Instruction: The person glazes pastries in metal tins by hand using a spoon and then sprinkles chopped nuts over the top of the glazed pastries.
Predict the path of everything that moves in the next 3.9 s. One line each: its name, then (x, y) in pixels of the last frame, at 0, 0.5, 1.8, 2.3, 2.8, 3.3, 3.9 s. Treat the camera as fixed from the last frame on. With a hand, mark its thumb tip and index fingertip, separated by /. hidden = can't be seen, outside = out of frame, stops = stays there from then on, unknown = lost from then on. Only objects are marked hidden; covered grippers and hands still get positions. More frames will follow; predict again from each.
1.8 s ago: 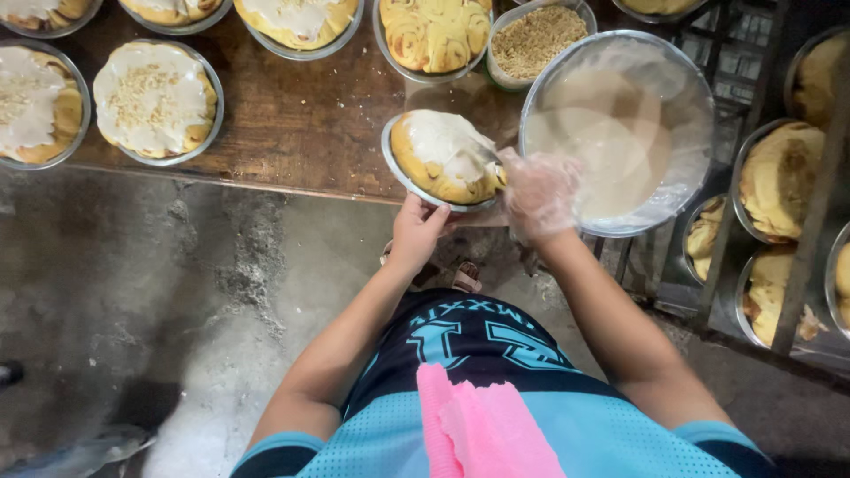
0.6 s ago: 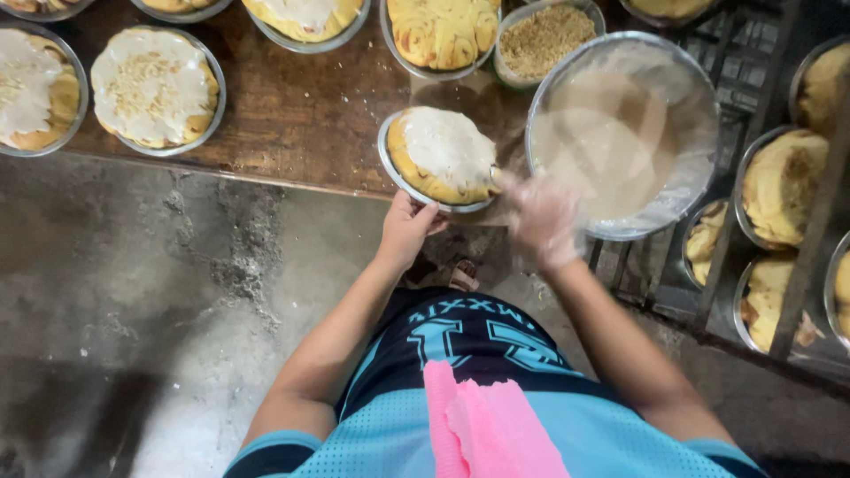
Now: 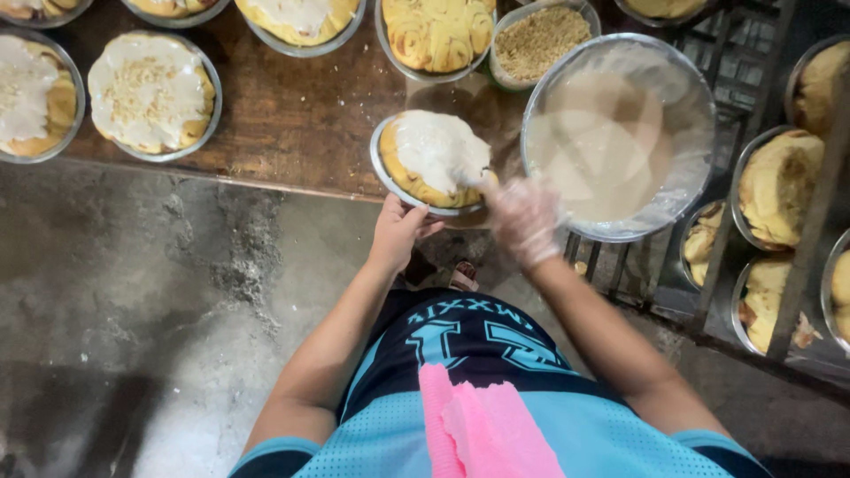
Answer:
metal spoon: (481, 183) (577, 172) (459, 174) (475, 201) (662, 217) hidden hidden
left hand: (423, 204)/(422, 187) (383, 192)/(376, 181) (419, 195)/(417, 183) (411, 196)/(411, 182) (403, 218)/(401, 210) (391, 235)/(391, 226) (384, 217)/(379, 208)
right hand: (503, 188)/(487, 185) (582, 182)/(577, 173) (460, 210)/(479, 185) (501, 201)/(482, 193) (667, 217)/(677, 215) (542, 75)/(557, 66) (588, 0)/outside

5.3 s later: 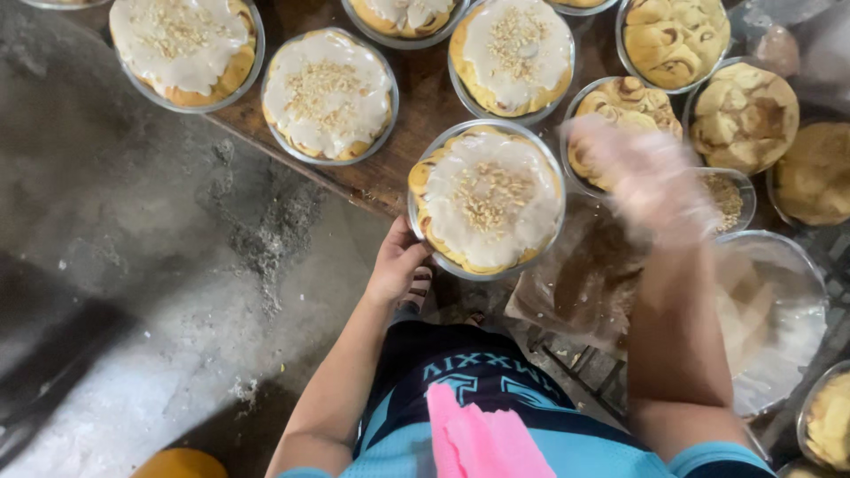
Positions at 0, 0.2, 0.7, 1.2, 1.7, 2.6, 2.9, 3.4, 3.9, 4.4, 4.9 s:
round metal tin of swirl pastry: (486, 199) (472, 194) (483, 191) (463, 194) (448, 196) (688, 183) stops
round metal tin of swirl pastry: (622, 133) (622, 133) (622, 133) (622, 133) (622, 133) (622, 133) (622, 133) (622, 133) (642, 229) (730, 247) (764, 268)
metal spoon: hidden hidden hidden hidden hidden (788, 396) (788, 396) (788, 396) (788, 396) (733, 355) (726, 365)
left hand: (432, 245)/(429, 224) (418, 246)/(413, 217) (432, 235)/(430, 212) (428, 236)/(425, 221) (418, 240)/(414, 219) (452, 256)/(455, 240) (502, 257)/(504, 242) (577, 142)/(579, 141) (534, 217)/(532, 213) (580, 257)/(581, 246) (616, 278)/(618, 279)
right hand: (604, 148)/(601, 119) (703, 160)/(709, 151) (672, 161)/(668, 156) (486, 207)/(462, 198) (511, 186)/(492, 169) (625, 268)/(613, 249) (639, 292)/(628, 274) (737, 359)/(725, 340) (705, 372)/(707, 359) (728, 370)/(735, 370) (741, 384)/(729, 372)

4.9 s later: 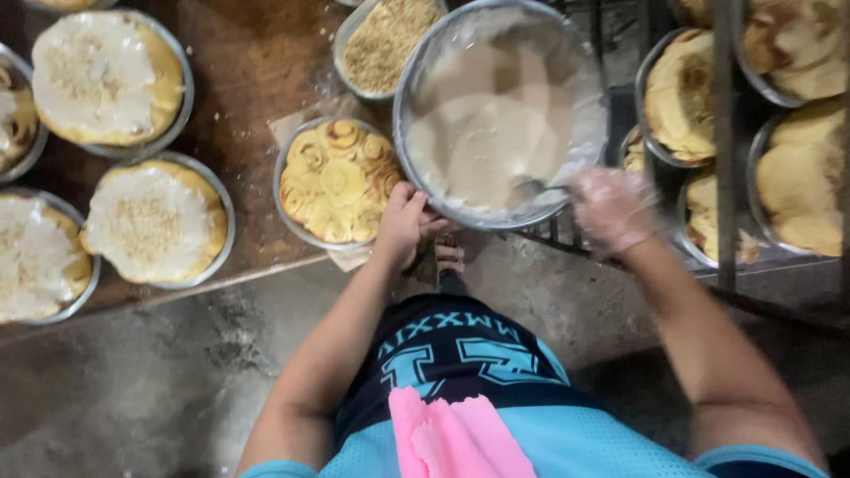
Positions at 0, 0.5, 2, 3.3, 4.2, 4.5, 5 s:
round metal tin of swirl pastry: (339, 182) (339, 182) (273, 168) (348, 165) (340, 162) (360, 167) (360, 162)
metal spoon: (554, 189) (502, 168) (312, 140) (378, 149) (345, 189) (374, 174) (523, 149)
left hand: (420, 195)/(426, 192) (413, 198)/(424, 194) (325, 218)/(321, 202) (293, 186)/(299, 181) (331, 225)/(328, 208) (330, 223)/(331, 207) (350, 236)/(343, 220)
right hand: (579, 192)/(567, 190) (526, 177)/(514, 170) (336, 148)/(331, 142) (395, 188)/(386, 153) (368, 190)/(352, 177) (400, 179)/(381, 167) (538, 156)/(523, 143)

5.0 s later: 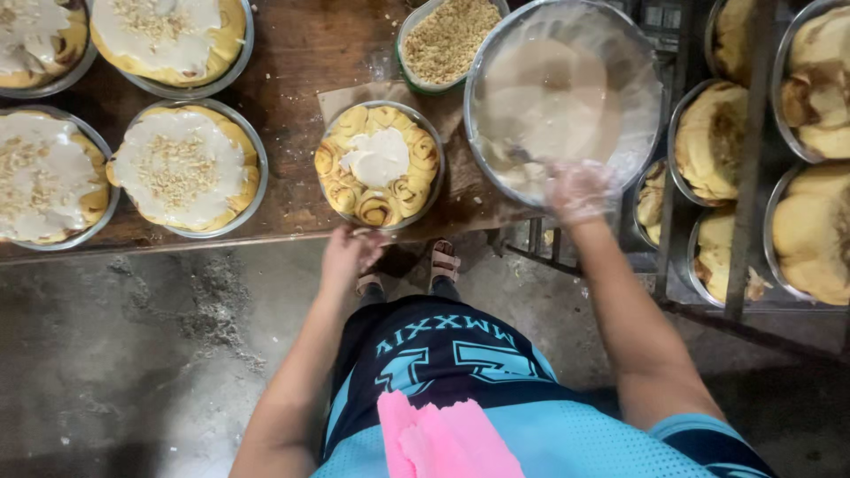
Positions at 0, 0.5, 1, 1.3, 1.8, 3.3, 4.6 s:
round metal tin of swirl pastry: (380, 165) (371, 161) (362, 168) (362, 166) (369, 173) (362, 157) (361, 189)
metal spoon: (542, 167) (423, 155) (386, 186) (392, 168) (400, 177) (403, 191) (505, 180)
left hand: (363, 236)/(358, 220) (370, 215)/(362, 197) (331, 211)/(330, 196) (328, 209)/(325, 192) (327, 201)/(327, 190) (355, 208)/(349, 197) (307, 225)/(306, 216)
right hand: (556, 175)/(542, 161) (445, 178)/(431, 174) (405, 193)/(391, 183) (418, 169)/(403, 171) (417, 186)/(399, 178) (426, 178)/(400, 173) (510, 185)/(491, 167)

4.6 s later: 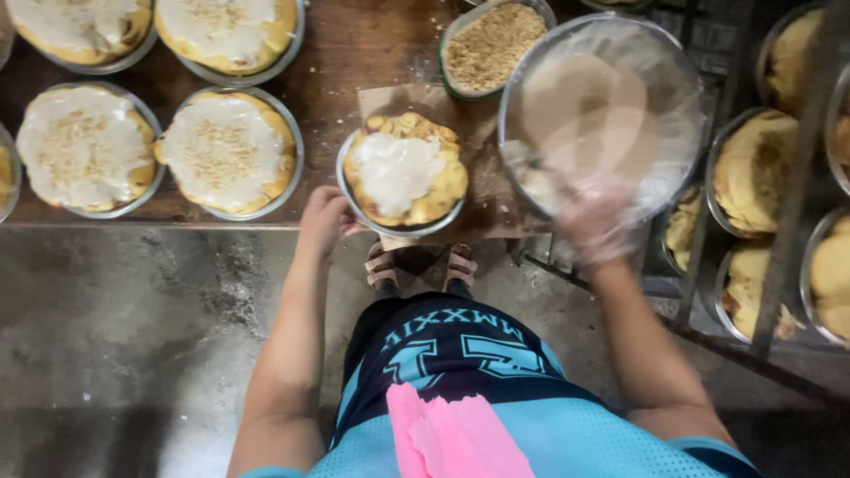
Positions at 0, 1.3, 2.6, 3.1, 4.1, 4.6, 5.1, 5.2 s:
round metal tin of swirl pastry: (402, 174) (412, 145) (403, 141) (413, 139) (434, 142) (423, 143) stops
metal spoon: (555, 182) (460, 157) (536, 176) (456, 149) (591, 154) (543, 171) (459, 149) (450, 164)
left hand: (346, 202)/(346, 193) (397, 188)/(395, 178) (387, 203)/(383, 193) (394, 185)/(386, 179) (383, 167)/(378, 154) (408, 203)/(404, 193) (410, 192)/(403, 182) (413, 190)/(407, 179)
right hand: (560, 188)/(543, 167) (475, 163)/(457, 168) (540, 175)/(525, 173) (474, 175)/(462, 162) (608, 162)/(598, 149) (554, 183)/(544, 167) (475, 176)/(462, 162) (467, 182)/(451, 168)

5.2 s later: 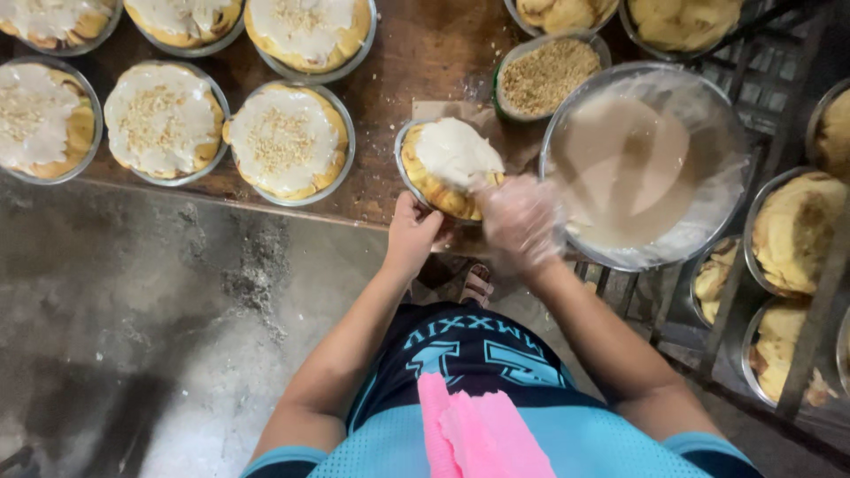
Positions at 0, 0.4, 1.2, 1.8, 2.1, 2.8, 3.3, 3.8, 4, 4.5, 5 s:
round metal tin of swirl pastry: (450, 169) (455, 172) (445, 186) (447, 166) (449, 170) (457, 165) (442, 177) (428, 172) (445, 168) (446, 168) (437, 170)
metal spoon: (481, 187) (494, 189) (598, 214) (509, 182) (507, 188) (487, 194) (571, 207) (558, 212) (495, 182) (475, 199) (471, 210)
left hand: (437, 211)/(432, 200) (435, 209)/(430, 197) (390, 211)/(388, 198) (429, 215)/(423, 203) (431, 210)/(425, 202) (446, 213)/(440, 201) (403, 217)/(403, 203) (407, 226)/(404, 213) (434, 215)/(429, 204) (440, 213)/(436, 199) (426, 217)/(423, 204)
right hand: (495, 205)/(481, 191) (523, 205)/(500, 192) (612, 227)/(604, 223) (535, 195)/(519, 190) (515, 198)/(503, 193) (506, 201)/(492, 187) (580, 210)/(562, 192) (562, 222)/(552, 208) (512, 200)/(503, 189) (495, 207)/(480, 193) (484, 219)/(474, 211)

